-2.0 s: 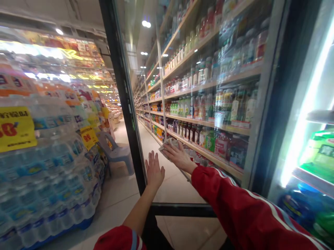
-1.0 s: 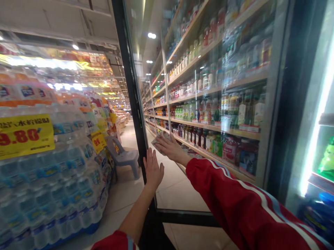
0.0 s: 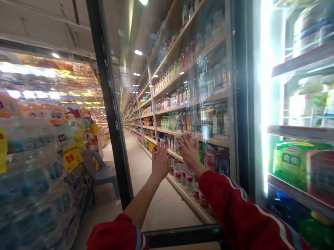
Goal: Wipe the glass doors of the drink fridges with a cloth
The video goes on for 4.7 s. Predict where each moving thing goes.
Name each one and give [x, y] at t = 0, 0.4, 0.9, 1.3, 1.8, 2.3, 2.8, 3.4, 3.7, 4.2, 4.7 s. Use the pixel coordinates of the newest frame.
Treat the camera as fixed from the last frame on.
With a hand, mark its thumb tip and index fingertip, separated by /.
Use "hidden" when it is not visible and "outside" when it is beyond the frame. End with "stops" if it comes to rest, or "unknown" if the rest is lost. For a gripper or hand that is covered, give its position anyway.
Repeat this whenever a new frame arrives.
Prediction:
grey-white cleaning cloth: [184, 141] [200, 137] [229, 128] [225, 126] [198, 129] [193, 133] [173, 130] [146, 127] [152, 129] [155, 129] [167, 132]
left hand: [167, 158]/[168, 145] [174, 154]/[174, 142] [176, 152]/[175, 141] [176, 152]/[176, 141] [176, 150]/[177, 139] [195, 143]/[193, 131] [178, 135]/[176, 126] [152, 132]/[145, 124] [156, 135]/[152, 126] [159, 135]/[156, 126] [169, 138]/[168, 128]
right hand: [183, 149]/[178, 141] [194, 146]/[194, 136] [220, 135]/[225, 124] [219, 132]/[222, 121] [192, 137]/[191, 127] [198, 142]/[201, 130] [196, 138]/[198, 126] [186, 139]/[187, 129] stops

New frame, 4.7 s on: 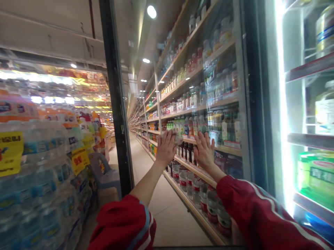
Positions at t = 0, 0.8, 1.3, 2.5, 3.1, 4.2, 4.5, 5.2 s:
grey-white cleaning cloth: [173, 138] [176, 137] [205, 132] [221, 127] [199, 128] [202, 125] [197, 129] [212, 137]
left hand: [176, 145]/[174, 134] [167, 147]/[163, 133] [168, 144]/[164, 133] [173, 146]/[169, 135] [173, 146]/[169, 134] unknown
right hand: [195, 147]/[194, 136] [171, 147]/[169, 136] [198, 140]/[199, 130] [212, 134]/[214, 124] [195, 139]/[192, 129] [197, 133]/[196, 124] [198, 139]/[193, 130] [206, 144]/[204, 135]

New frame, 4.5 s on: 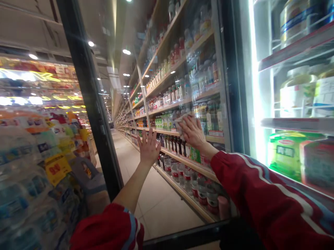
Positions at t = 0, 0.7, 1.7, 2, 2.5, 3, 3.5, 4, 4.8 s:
grey-white cleaning cloth: [183, 122] [197, 129] [182, 143] [199, 139] [201, 136] [178, 141] [155, 140] [144, 140] [135, 143]
left hand: [160, 143]/[156, 132] [160, 145]/[157, 134] [163, 150]/[159, 139] [163, 151]/[159, 140] [163, 155]/[161, 144] [182, 155]/[182, 144] [161, 146]/[158, 138] [150, 147]/[145, 138] [144, 149]/[137, 141]
right hand: [184, 132]/[179, 124] [192, 137]/[190, 128] [180, 153]/[176, 145] [193, 147]/[193, 137] [195, 143]/[195, 133] [182, 153]/[183, 138] [187, 146]/[186, 136] [187, 148]/[185, 138] [186, 148]/[185, 138]

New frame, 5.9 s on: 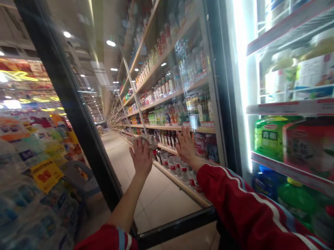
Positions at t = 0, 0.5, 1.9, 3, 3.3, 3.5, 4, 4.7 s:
grey-white cleaning cloth: [146, 143] [136, 140] [169, 140] [180, 132] [186, 131] [196, 128] [211, 129] [200, 138]
left hand: [151, 150]/[148, 141] [144, 147]/[137, 138] [154, 155]/[148, 145] [156, 155]/[151, 144] [165, 157]/[162, 146] stops
right hand: [177, 142]/[176, 132] [177, 144]/[176, 133] [167, 148]/[165, 137] [176, 138]/[176, 129] [182, 138]/[179, 129] [191, 135]/[191, 125] [208, 132]/[211, 122] [197, 145]/[198, 135]

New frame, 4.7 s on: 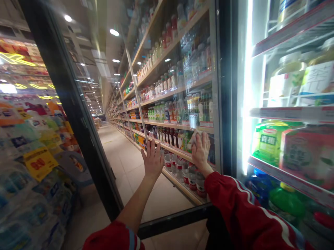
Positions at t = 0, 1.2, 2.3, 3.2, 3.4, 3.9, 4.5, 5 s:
grey-white cleaning cloth: [198, 138] [180, 143] [163, 157] [119, 165] [136, 165] [128, 167] [152, 164] [153, 154]
left hand: [161, 154]/[160, 143] [164, 164]/[164, 154] [166, 166]/[169, 160] [127, 171]/[124, 162] [141, 174]/[141, 165] [138, 175]/[135, 165] [156, 176]/[157, 166] [160, 168]/[158, 157]
right hand: [195, 145]/[196, 134] [178, 149]/[177, 138] [178, 159]/[176, 147] [175, 165]/[175, 152] [175, 165]/[175, 153] [176, 165]/[175, 153] [176, 166]/[174, 154] [166, 170]/[158, 159]

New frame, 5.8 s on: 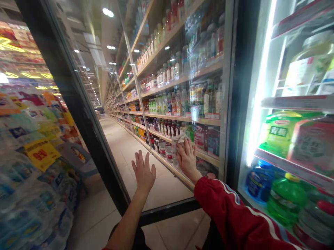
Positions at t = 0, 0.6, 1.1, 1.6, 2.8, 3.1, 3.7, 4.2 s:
grey-white cleaning cloth: [183, 143] [186, 145] [193, 143] [191, 140] [193, 142] [192, 143] [205, 136] [212, 135]
left hand: [153, 165]/[149, 153] [166, 164]/[165, 151] [168, 163]/[166, 150] [168, 163]/[167, 150] [174, 161]/[174, 147] [173, 161]/[174, 147] [173, 161]/[174, 148] [177, 159]/[178, 146]
right hand: [178, 153]/[176, 145] [182, 154]/[180, 146] [189, 152]/[190, 141] [188, 150]/[186, 140] [193, 152]/[191, 142] [190, 150]/[185, 141] [197, 142]/[199, 133] [203, 141]/[206, 131]

